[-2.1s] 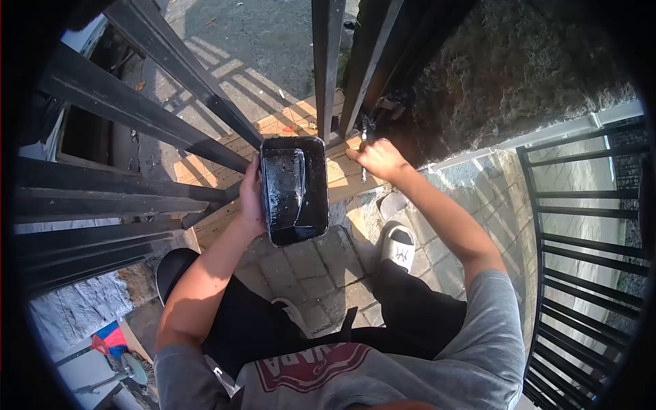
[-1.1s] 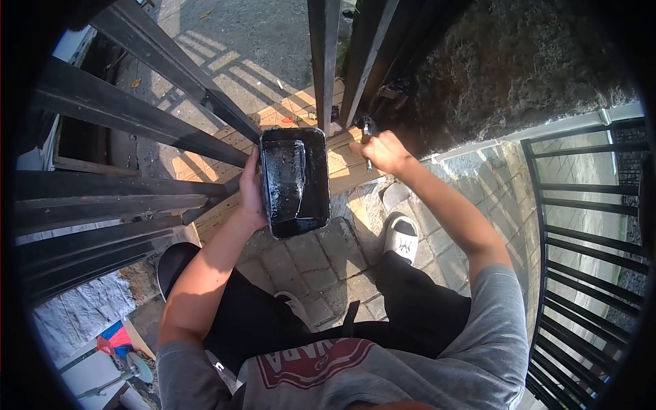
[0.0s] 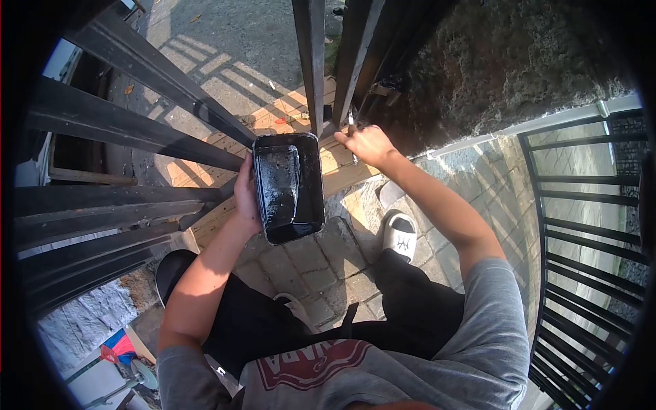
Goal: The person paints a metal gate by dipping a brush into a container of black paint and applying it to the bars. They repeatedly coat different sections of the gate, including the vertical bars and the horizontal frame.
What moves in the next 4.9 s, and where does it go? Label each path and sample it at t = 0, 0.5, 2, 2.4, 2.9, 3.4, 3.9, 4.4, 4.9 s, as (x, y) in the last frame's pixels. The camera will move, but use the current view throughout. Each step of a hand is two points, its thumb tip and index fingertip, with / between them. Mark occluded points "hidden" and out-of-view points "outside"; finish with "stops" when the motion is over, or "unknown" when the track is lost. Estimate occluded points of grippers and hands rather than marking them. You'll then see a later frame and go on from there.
black rectangular paint container: (288, 188) (287, 188) (286, 189) (284, 190) (289, 189) (287, 190) (297, 197) (321, 185) (379, 216)
paintbrush with paint-stained handle: (353, 131) (353, 132) (361, 140) (363, 134) (354, 128) (353, 129) (353, 126) (407, 135) (422, 285)
left hand: (248, 150)/(288, 148) (245, 152)/(287, 151) (242, 153)/(284, 151) (241, 153)/(285, 154) (247, 153)/(288, 152) (243, 153)/(288, 151) (259, 163)/(302, 161) (279, 152)/(326, 153) (330, 162)/(396, 181)
right hand: (352, 142)/(341, 135) (354, 145)/(343, 139) (365, 153)/(353, 148) (367, 148)/(352, 143) (359, 138)/(351, 127) (362, 145)/(350, 129) (362, 142)/(352, 128) (391, 123)/(402, 131) (416, 293)/(427, 272)

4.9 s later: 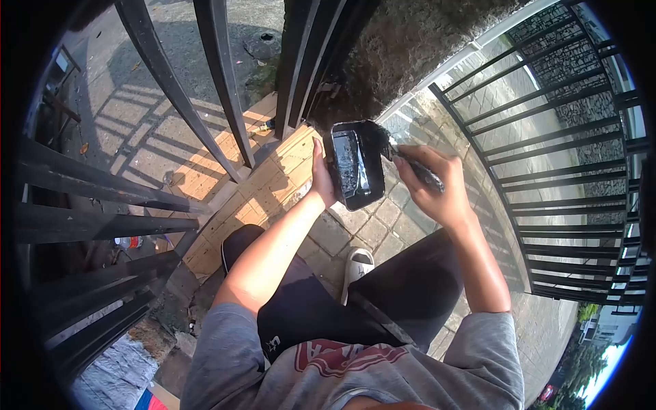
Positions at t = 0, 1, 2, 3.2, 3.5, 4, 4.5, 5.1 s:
black rectangular paint container: (355, 164) (317, 161) (306, 164) (285, 214) (289, 199) (284, 199) (294, 196) (297, 197)
paintbrush with paint-stained handle: (403, 158) (347, 161) (373, 138) (340, 93) (345, 113) (352, 91) (357, 81) (374, 71)
left hand: (311, 136)/(357, 139) (263, 150)/(309, 132) (255, 151)/(298, 137) (235, 204)/(264, 185) (238, 188)/(268, 170) (235, 189)/(267, 171) (249, 180)/(279, 169) (253, 179)/(283, 169)
right hand: (402, 163)/(402, 150) (345, 166)/(345, 157) (375, 134)/(373, 138) (345, 83)/(340, 95) (347, 105)/(343, 115) (360, 86)/(352, 92) (361, 71)/(352, 79) (383, 67)/(371, 69)

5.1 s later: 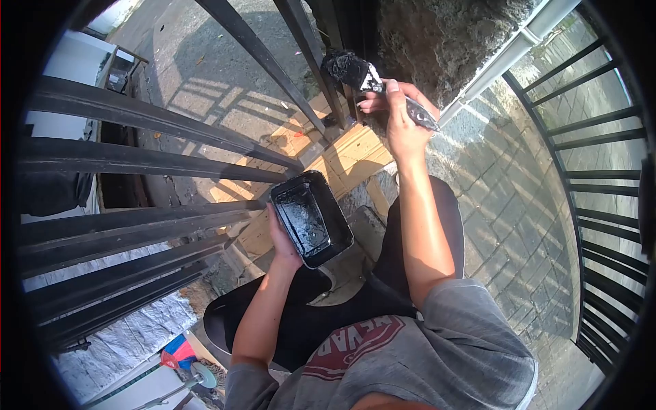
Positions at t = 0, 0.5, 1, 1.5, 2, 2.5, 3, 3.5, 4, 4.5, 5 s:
black rectangular paint container: (312, 219) (313, 220) (314, 224) (314, 224) (317, 220) (319, 218) (318, 219) (317, 220) (315, 220) (308, 226) (321, 189)
paintbrush with paint-stained handle: (381, 88) (376, 88) (376, 94) (378, 91) (366, 59) (368, 57) (373, 56) (354, 63) (361, 70) (394, 64) (396, 55)
right hand: (390, 81)/(379, 83) (374, 77)/(371, 79) (378, 85)/(374, 90) (383, 87)/(381, 89) (372, 51)/(373, 57) (368, 48)/(372, 50) (367, 51)/(379, 54) (351, 61)/(363, 64) (354, 61)/(368, 65) (390, 59)/(396, 68) (397, 51)/(393, 56)

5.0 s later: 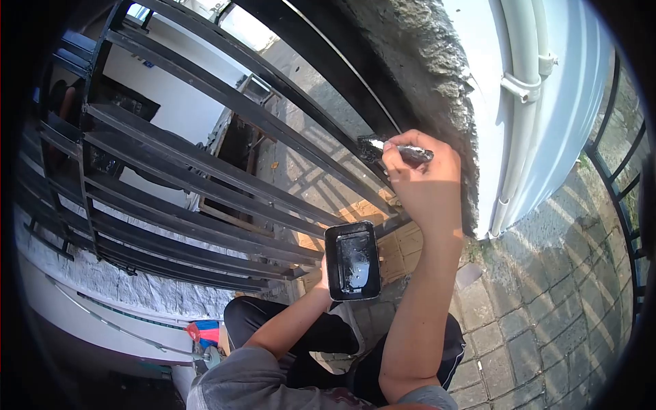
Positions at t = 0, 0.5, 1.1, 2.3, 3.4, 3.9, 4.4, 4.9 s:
black rectangular paint container: (353, 261) (323, 274) (315, 271) (317, 252) (312, 259) (316, 272) (362, 278) (342, 273)
paintbrush with paint-stained handle: (392, 150) (342, 118) (375, 147) (412, 218) (397, 236) (399, 233) (427, 241) (412, 223)
left hand: (333, 237)/(369, 239) (303, 253)/(332, 248) (294, 245)/(328, 246) (288, 229)/(316, 225) (281, 237)/(305, 230) (297, 234)/(330, 240) (345, 247)/(379, 258) (327, 245)/(357, 254)
right hand: (387, 146)/(392, 149) (345, 115)/(342, 109) (372, 144)/(369, 144) (409, 215)/(414, 214) (390, 233)/(398, 229) (394, 231)/(407, 244) (434, 238)/(438, 234) (411, 225)/(417, 212)

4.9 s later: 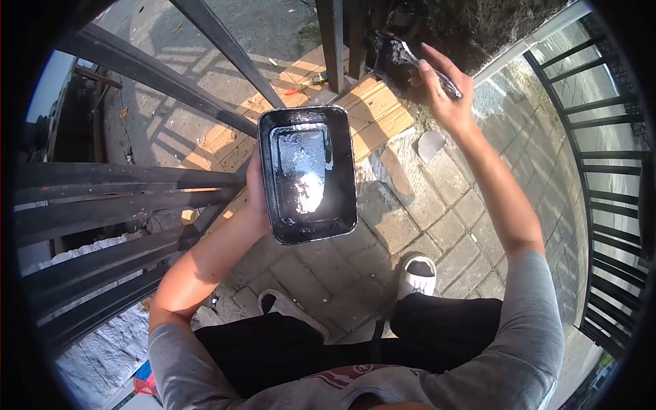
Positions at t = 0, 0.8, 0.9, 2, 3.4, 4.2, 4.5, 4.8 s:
black rectangular paint container: (308, 174) (320, 172) (321, 174) (322, 172) (323, 179) stops
paintbrush with paint-stained handle: (416, 64) (396, 78) (389, 88) (402, 64) (395, 78) (375, 98) (380, 97) (379, 74)
left hand: (266, 133)/(321, 134) (277, 125)/(334, 128) (279, 127)/(334, 130) (275, 127)/(332, 131) (281, 131)/(336, 136) stops
right hand: (420, 64)/(419, 50) (400, 80)/(396, 70) (391, 92)/(387, 86) (405, 73)/(402, 58) (399, 101)/(396, 77) (381, 118)/(375, 98) (383, 128)/(380, 102) (384, 109)/(382, 83)

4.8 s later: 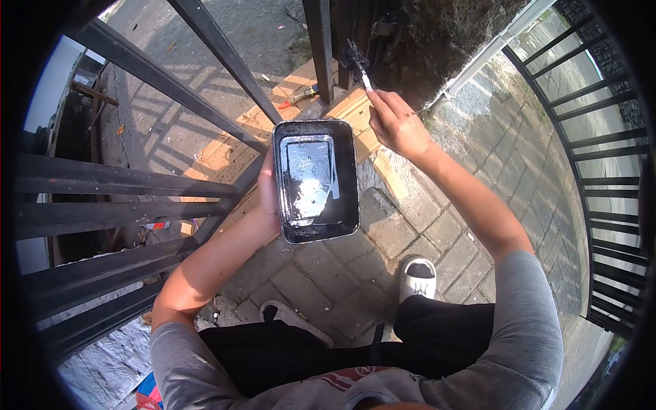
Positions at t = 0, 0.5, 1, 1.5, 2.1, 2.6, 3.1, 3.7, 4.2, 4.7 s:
paintbrush with paint-stained handle: (366, 81) (363, 104) (389, 51) (370, 83) (372, 97) (368, 82) (367, 94) (386, 82) (367, 105) (377, 112)
right hand: (373, 114)/(369, 90) (369, 132)/(364, 114) (386, 86)/(391, 59) (373, 102)/(370, 80) (377, 115)/(375, 96) (375, 115)/(373, 94) (373, 111)/(368, 93) (384, 114)/(389, 89) (370, 131)/(369, 108) (377, 105)/(379, 106)

